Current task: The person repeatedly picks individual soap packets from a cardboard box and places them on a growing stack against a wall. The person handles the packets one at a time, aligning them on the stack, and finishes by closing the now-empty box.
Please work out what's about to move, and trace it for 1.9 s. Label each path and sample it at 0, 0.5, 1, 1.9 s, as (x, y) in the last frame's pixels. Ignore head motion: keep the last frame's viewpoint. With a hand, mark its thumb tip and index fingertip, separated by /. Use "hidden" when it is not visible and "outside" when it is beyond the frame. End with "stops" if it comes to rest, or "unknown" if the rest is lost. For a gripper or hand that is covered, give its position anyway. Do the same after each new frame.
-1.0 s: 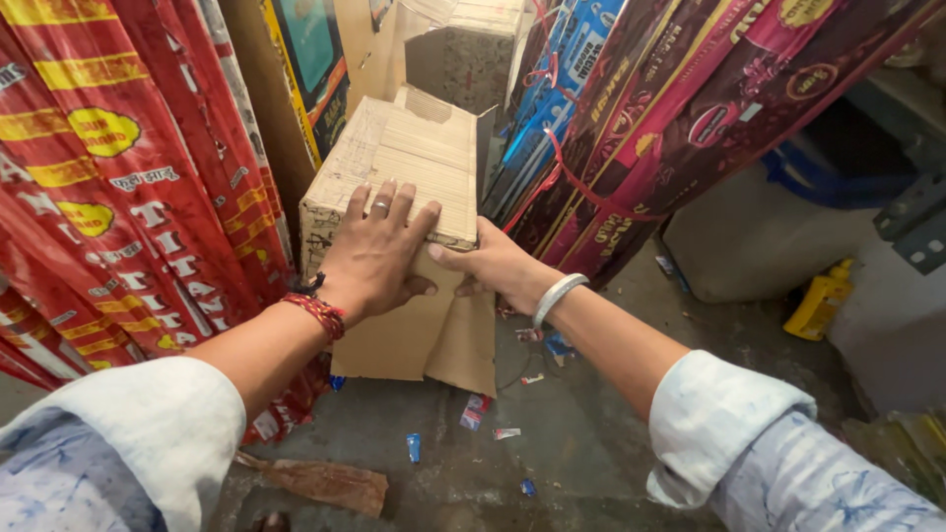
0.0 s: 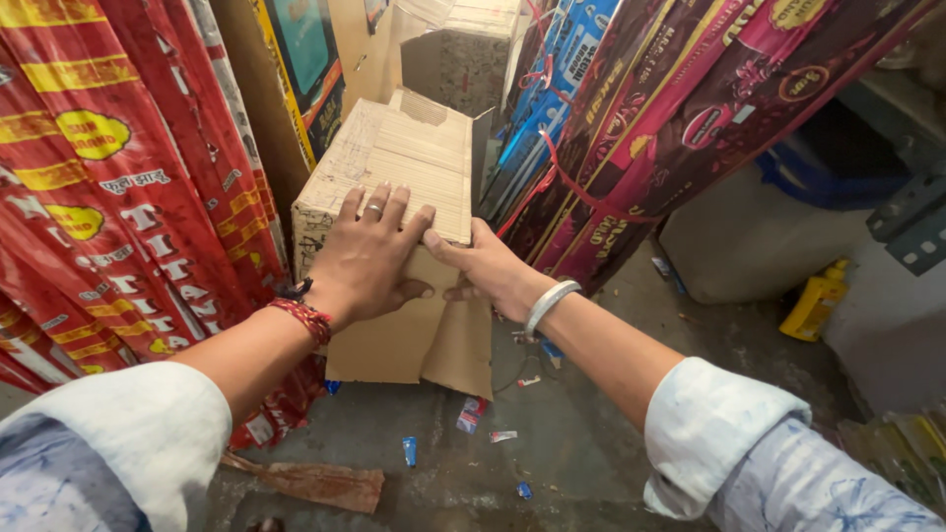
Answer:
open brown cardboard box: (392, 229) (392, 229) (390, 213) (412, 174)
left hand: (424, 293)/(425, 205) (426, 292)/(426, 206) (436, 254)/(433, 174) (427, 296)/(440, 271)
right hand: (426, 233)/(440, 225) (428, 238)/(441, 225) (456, 181)/(446, 185) (494, 169)/(484, 171)

